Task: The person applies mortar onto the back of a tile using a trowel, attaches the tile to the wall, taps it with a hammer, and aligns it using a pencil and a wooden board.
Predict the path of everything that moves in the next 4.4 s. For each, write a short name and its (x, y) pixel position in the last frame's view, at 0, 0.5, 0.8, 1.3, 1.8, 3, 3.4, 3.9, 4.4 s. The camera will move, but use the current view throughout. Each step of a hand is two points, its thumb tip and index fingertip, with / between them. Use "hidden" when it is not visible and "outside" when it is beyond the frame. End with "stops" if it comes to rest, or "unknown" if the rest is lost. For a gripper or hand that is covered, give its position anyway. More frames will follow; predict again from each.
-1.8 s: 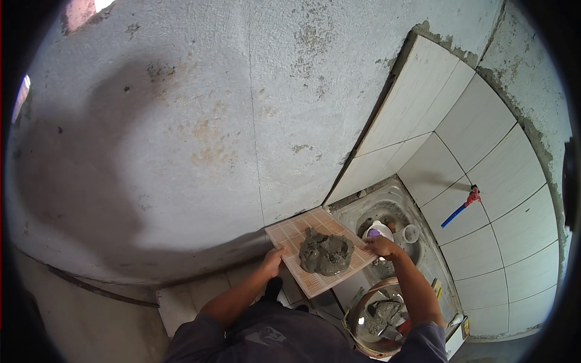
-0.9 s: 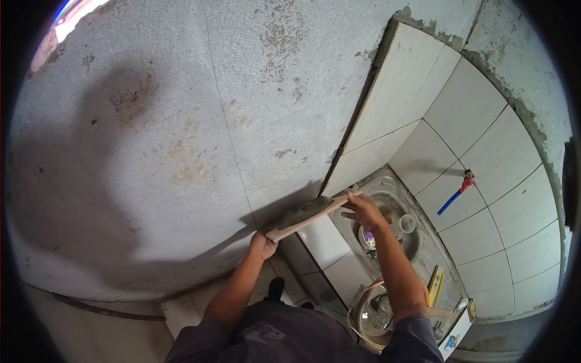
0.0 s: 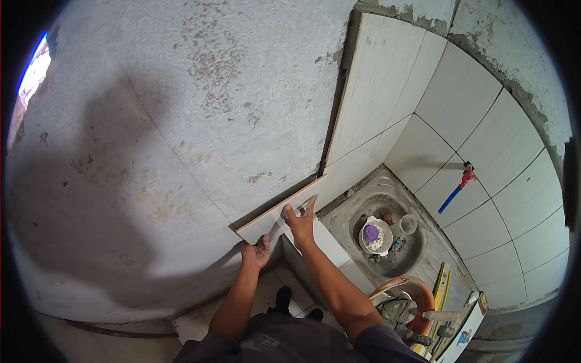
left hand: (249, 232)/(259, 229) (255, 245)/(265, 242) (266, 245)/(268, 243) stops

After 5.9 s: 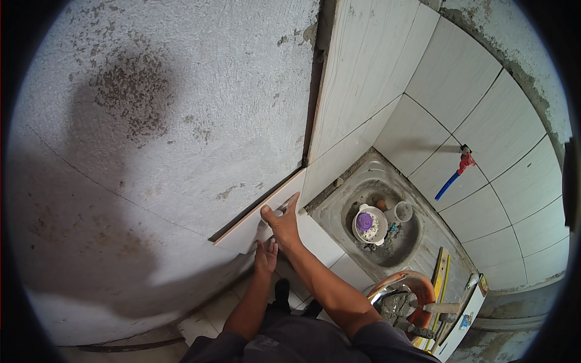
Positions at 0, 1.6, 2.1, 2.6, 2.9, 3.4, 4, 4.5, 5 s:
white ceramic wall tile: (261, 220) (254, 212) (249, 209) (243, 207) (238, 204) (242, 206) (255, 212) (259, 216) (261, 221)
short dark pencil: hidden (445, 348) (445, 348) (445, 348) (444, 348) hidden hidden (298, 237) (291, 231)
left hand: (257, 241)/(263, 237) (255, 233)/(269, 230) (252, 229)/(259, 228) (248, 225)/(258, 229) (245, 227)/(254, 230) (248, 229)/(257, 231) (256, 231)/(267, 233) (258, 235)/(268, 235) (257, 238)/(270, 235)
right hand: (261, 207)/(297, 195) (297, 241)/(314, 218) (477, 336)/(473, 337) outside (437, 351)/(439, 354) (454, 343)/(454, 346) (382, 255)/(382, 250) (304, 242)/(304, 240) (293, 235)/(295, 232)

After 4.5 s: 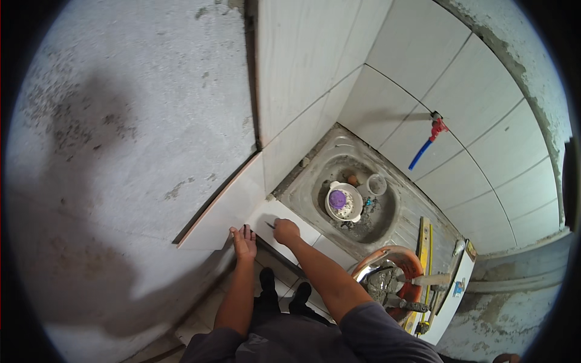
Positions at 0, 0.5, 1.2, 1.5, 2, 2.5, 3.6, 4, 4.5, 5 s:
white ceramic wall tile: (228, 209) (231, 214) (234, 215) (233, 216) (233, 216) (232, 214) (233, 211) (242, 214) (242, 210) (234, 211)
short dark pencil: (271, 225) (262, 219) (259, 217) (260, 217) (257, 216) (259, 216) (253, 218) (253, 218) (253, 218) hidden
right hand: (277, 229)/(277, 227) (265, 223)/(267, 220) (264, 220)/(265, 218) (264, 221)/(265, 217) (261, 220)/(263, 217) (259, 221)/(263, 215) (251, 196)/(268, 185) (241, 179)/(246, 161) (236, 192)/(253, 160) (209, 232)/(251, 182)

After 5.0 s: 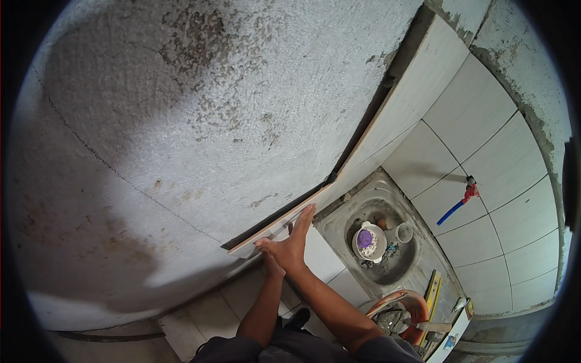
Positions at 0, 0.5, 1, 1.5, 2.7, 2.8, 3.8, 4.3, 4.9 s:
left hand: (259, 245)/(272, 231) (267, 245)/(270, 234) (277, 244)/(271, 236) (280, 246)/(270, 239) (278, 241)/(272, 236) (278, 242)/(273, 236) (276, 233)/(279, 227) (275, 231)/(283, 224) (272, 224)/(288, 216)

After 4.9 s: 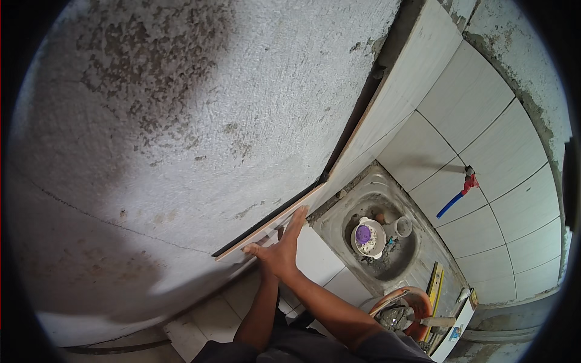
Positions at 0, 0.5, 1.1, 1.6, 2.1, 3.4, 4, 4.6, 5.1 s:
left hand: (266, 228)/(282, 218) (264, 227)/(287, 216) (259, 224)/(292, 211) (252, 224)/(289, 211) (248, 224)/(289, 212) unknown

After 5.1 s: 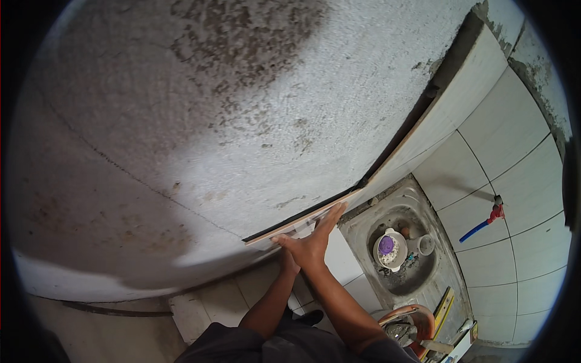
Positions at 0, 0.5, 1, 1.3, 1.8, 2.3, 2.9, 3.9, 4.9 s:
white ceramic wall tile: (299, 226) (299, 224) (292, 223) (290, 222) (289, 225) (288, 226) (287, 223) (289, 220) (288, 217)
short dark pencil: (324, 243) (324, 243) (324, 243) (324, 243) (320, 239) (317, 236) (317, 235) (336, 249) hidden
right hand: (274, 239)/(341, 207) (273, 239)/(339, 206) (313, 231)/(337, 218) (313, 243)/(328, 233) (298, 234)/(326, 223) (312, 243)/(316, 239) (314, 234)/(319, 232) (295, 220)/(344, 201) (308, 209)/(352, 196)

